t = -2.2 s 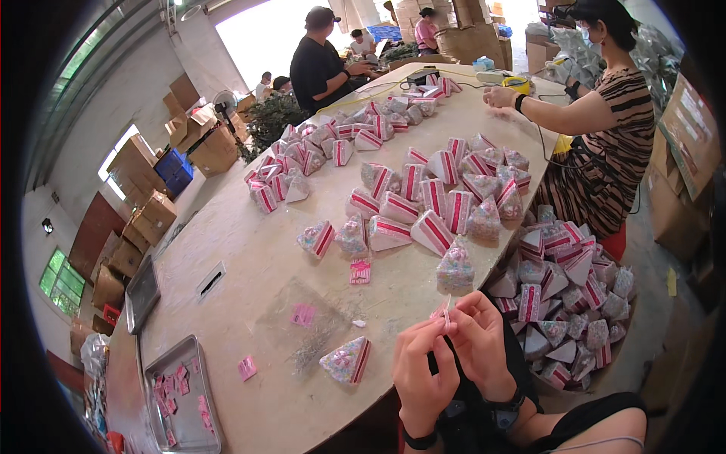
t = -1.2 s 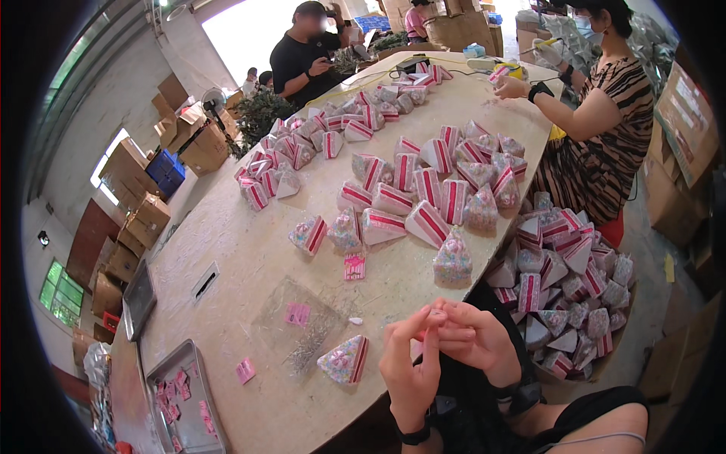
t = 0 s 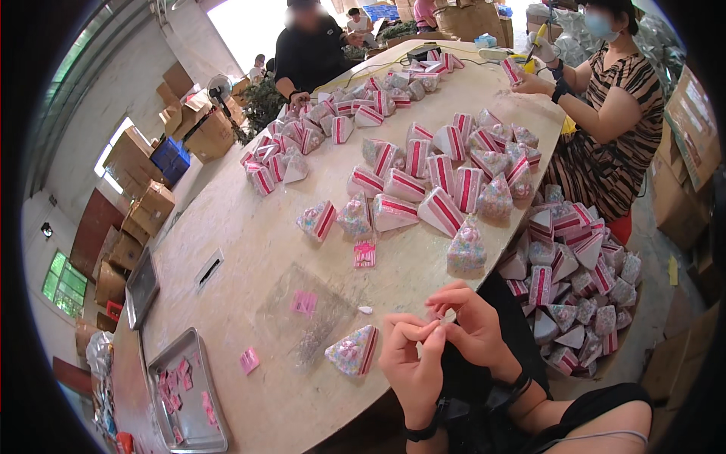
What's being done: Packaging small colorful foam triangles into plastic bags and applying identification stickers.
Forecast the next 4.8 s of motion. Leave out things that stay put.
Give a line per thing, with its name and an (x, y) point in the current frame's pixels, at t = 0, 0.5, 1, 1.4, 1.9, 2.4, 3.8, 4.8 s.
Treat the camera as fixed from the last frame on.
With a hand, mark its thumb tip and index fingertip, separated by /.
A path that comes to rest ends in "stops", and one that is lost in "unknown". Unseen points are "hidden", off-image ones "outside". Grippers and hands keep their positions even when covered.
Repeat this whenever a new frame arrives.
sprinkled foam cake triangle: (354, 352) (354, 352) (354, 352) (354, 352) (354, 352) (354, 352) (436, 309) (435, 311)
pink paper tag with string: (447, 318) hidden hidden hidden (471, 327) (487, 328) (477, 322) (478, 321)
left hand: (445, 325)/(442, 331) (457, 334)/(448, 323) (478, 362)/(468, 343) (472, 324)/(454, 331) (429, 309)/(427, 326) (401, 351)/(343, 330) (449, 316)/(426, 290) (450, 316)/(432, 291)
right hand: (443, 321)/(440, 307) (466, 324)/(462, 331) (479, 355)/(480, 356) (468, 327)/(467, 332) (441, 323)/(444, 313) (456, 322)/(460, 317) (458, 320)/(462, 316) (460, 314)/(465, 311)

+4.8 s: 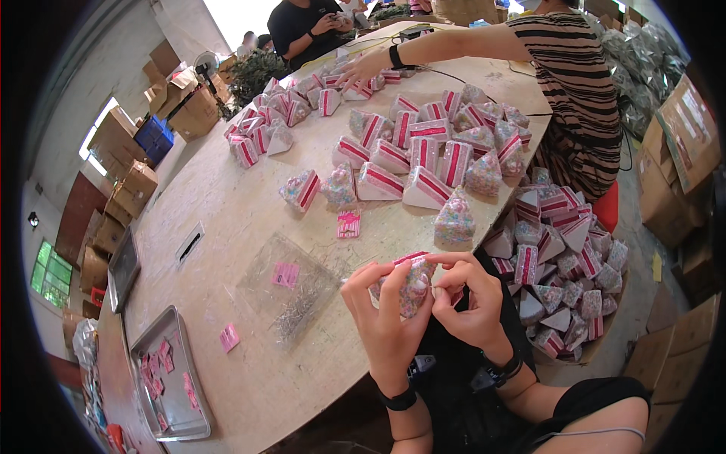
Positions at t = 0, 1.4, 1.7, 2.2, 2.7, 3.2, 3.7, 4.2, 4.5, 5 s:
sprinkled foam cake triangle: (411, 284) (388, 275) (392, 273) (402, 297) hidden hidden hidden hidden hidden hidden
pink paper tag with string: (455, 296) (426, 319) hidden hidden hidden hidden hidden hidden hidden hidden
sprinkled foam cake triangle: (454, 221) (454, 221) (454, 221) (454, 221) (454, 221) (454, 221) (454, 221) (454, 221) (460, 215) (416, 251)
left hand: (425, 292)/(406, 265) (414, 294)/(402, 273) (415, 296)/(407, 278) (413, 307)/(345, 267) (362, 302)/(342, 276) (318, 322)/(309, 311) (349, 288)/(338, 281) (336, 303)/(332, 291) (411, 287)/(408, 275) (447, 277)/(399, 242)
right hand: (435, 290)/(441, 286) (427, 299)/(424, 293) (422, 301)/(428, 299) (422, 305)/(429, 308) outside outside outside (371, 426)/(347, 435) (459, 234)/(467, 207) (448, 276)/(443, 223)

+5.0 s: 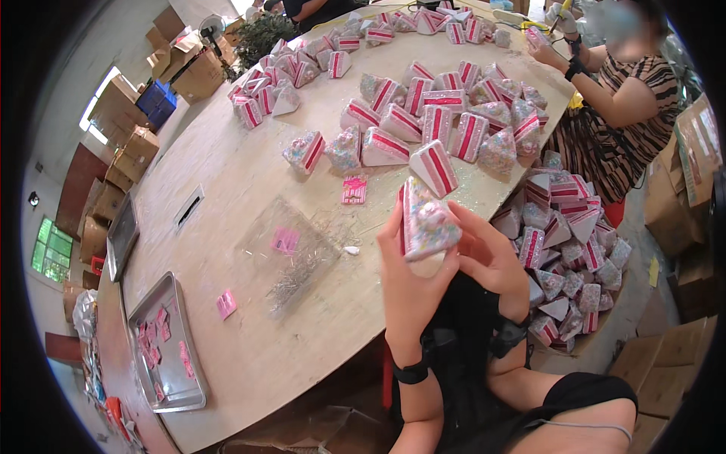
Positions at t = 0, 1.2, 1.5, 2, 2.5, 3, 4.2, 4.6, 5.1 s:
sprinkled foam cake triangle: (427, 222) (386, 229) (403, 222) (402, 217) (403, 201) stops
pink paper tag with string: (354, 191) (354, 191) (354, 191) (354, 191) (354, 191) (354, 191) (366, 182) (464, 247) hidden
left hand: (457, 252)/(411, 212) (405, 240)/(367, 223) (423, 241)/(386, 212) (420, 239)/(383, 213) (373, 251)/(345, 236) (410, 249)/(396, 228) (371, 182)/(359, 174) (458, 248)/(456, 228) (463, 265)/(467, 250)
right hand: (457, 251)/(456, 196) (463, 263)/(446, 251) (457, 262)/(451, 256) (455, 243)/(455, 242) (433, 230)/(438, 232) (437, 221)/(436, 219) (444, 218)/(436, 189) (467, 242)/(471, 186) (464, 252)/(454, 212)

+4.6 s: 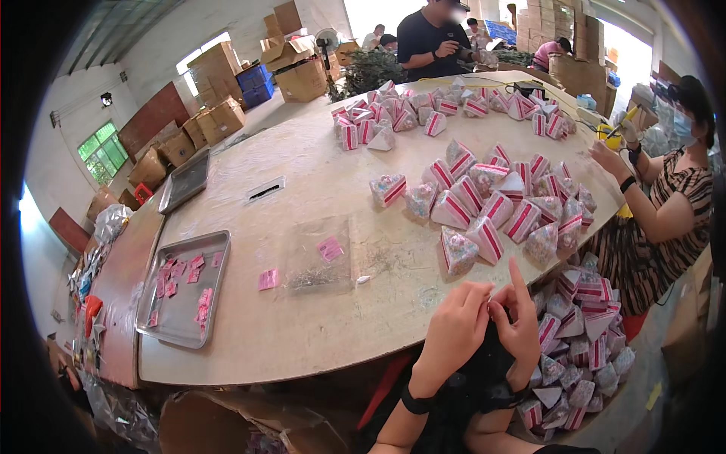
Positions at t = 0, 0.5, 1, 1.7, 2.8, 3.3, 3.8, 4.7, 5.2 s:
sprinkled foam cake triangle: (457, 251) (457, 251) (457, 251) (457, 251) (457, 251) (457, 251) (457, 251) (454, 265) (467, 275)
pink paper tag with string: (489, 302) hidden hidden (470, 309) (464, 340) hidden hidden (513, 311) (498, 309)
left hand: (484, 304)/(488, 287) (482, 319)/(490, 307) (474, 316)/(472, 304) (465, 297)/(461, 292) (463, 325)/(460, 316) (465, 348)/(476, 343) (473, 325)/(464, 327) (473, 293)/(454, 267) (476, 295)/(453, 275)
right hand: (492, 305)/(511, 258) (488, 312)/(490, 275) (475, 318)/(475, 304) (476, 309)/(480, 304) (482, 318)/(480, 328) (473, 356)/(480, 357) (477, 331)/(482, 322) (495, 302)/(500, 300) (483, 299)/(487, 295)

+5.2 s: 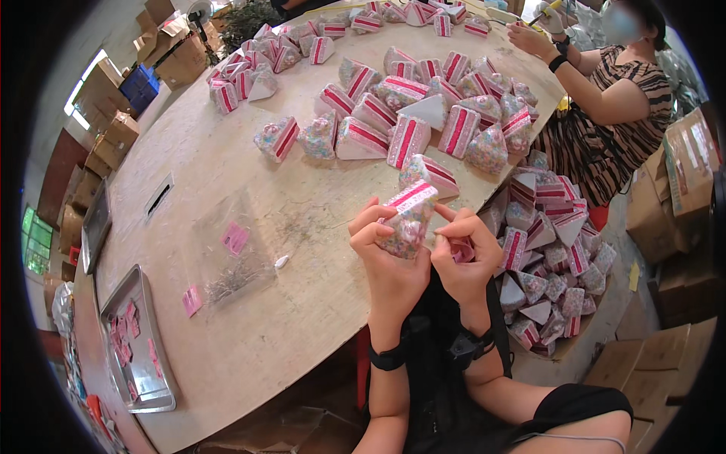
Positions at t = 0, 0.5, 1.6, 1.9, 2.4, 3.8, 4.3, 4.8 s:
sprinkled foam cake triangle: (406, 219) (414, 214) (422, 214) (424, 214) (412, 217) (413, 221) (404, 216) (396, 212)
pink paper tag with string: (461, 250) (458, 254) (469, 253) (469, 249) (449, 239) hidden hidden hidden
left hand: (424, 235)/(388, 223) (438, 235)/(396, 227) (436, 236)/(410, 228) (438, 233)/(410, 227) (432, 235)/(415, 226) (442, 249)/(424, 220) (460, 262)/(434, 232) (431, 239)/(398, 214)
right hand: (435, 239)/(440, 234) (434, 240)/(436, 236) (440, 239)/(446, 237) (435, 234)/(443, 232) (434, 230)/(439, 225) (439, 220)/(447, 225) (433, 214)/(436, 213) (415, 203)/(417, 202)

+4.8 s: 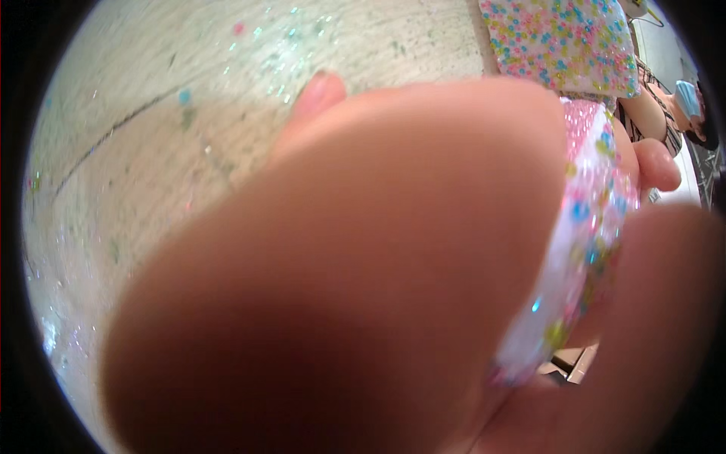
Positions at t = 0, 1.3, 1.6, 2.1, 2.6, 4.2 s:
sprinkled foam cake triangle: (573, 233) outside hidden hidden hidden hidden
left hand: (441, 194)/(408, 108) (509, 123)/(498, 57) (460, 125)/(429, 70) (405, 180)/(409, 104) (405, 184)/(412, 114) (424, 174)/(424, 109)
right hand: (517, 120)/(492, 100) outside outside (492, 96)/(499, 78) (466, 105)/(517, 73) unknown

